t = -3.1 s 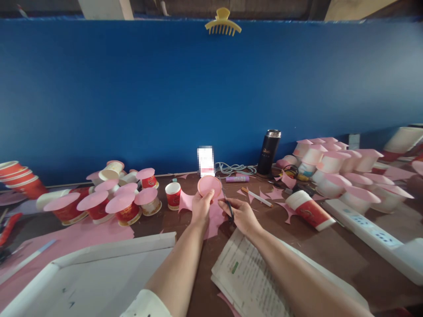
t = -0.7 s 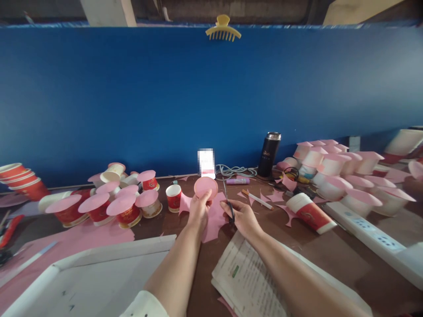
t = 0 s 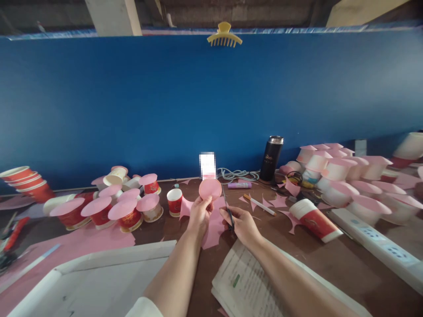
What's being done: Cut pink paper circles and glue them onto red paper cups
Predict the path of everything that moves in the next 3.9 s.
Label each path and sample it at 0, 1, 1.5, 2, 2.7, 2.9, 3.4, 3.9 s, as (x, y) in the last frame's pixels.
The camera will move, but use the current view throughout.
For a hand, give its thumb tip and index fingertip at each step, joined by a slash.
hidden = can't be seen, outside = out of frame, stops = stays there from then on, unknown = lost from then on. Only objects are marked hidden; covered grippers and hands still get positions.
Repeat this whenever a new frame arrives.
black-handled scissors: (229, 212) (228, 215) (226, 214) (225, 213) (225, 214) (225, 214) (226, 211) (221, 217)
right hand: (220, 211)/(219, 211) (218, 212)/(218, 213) (215, 214)/(216, 215) (215, 212)/(216, 216) (216, 214)/(216, 214) (216, 214)/(216, 214) (217, 210)/(215, 214) (212, 220)/(212, 221)

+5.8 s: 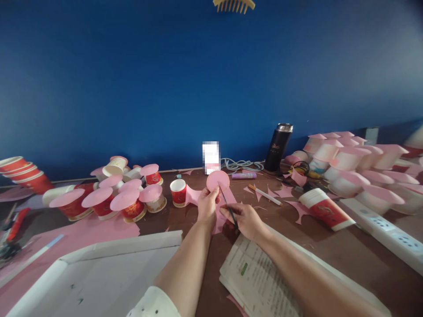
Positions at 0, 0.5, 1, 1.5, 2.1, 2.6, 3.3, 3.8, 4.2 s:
pink paper circle: (218, 181) (218, 182) (218, 182) (210, 181) (209, 179) (219, 182) (219, 182) (219, 183) (227, 184)
black-handled scissors: (229, 209) (230, 209) (230, 209) (225, 217) (236, 207) (238, 207) (244, 200) stops
left hand: (219, 186)/(216, 192) (220, 186)/(216, 192) (218, 185)/(216, 190) (210, 183)/(207, 190) (209, 183)/(207, 190) (218, 185)/(215, 192) (217, 185)/(213, 192) (218, 185)/(215, 192) (228, 189)/(225, 190)
right hand: (222, 211)/(220, 216) (223, 212)/(223, 218) (222, 211)/(219, 212) (219, 220)/(227, 215) (236, 214)/(244, 214) (238, 212)/(243, 211) (248, 205)/(247, 197) (249, 204)/(247, 197) (239, 196)/(240, 190)

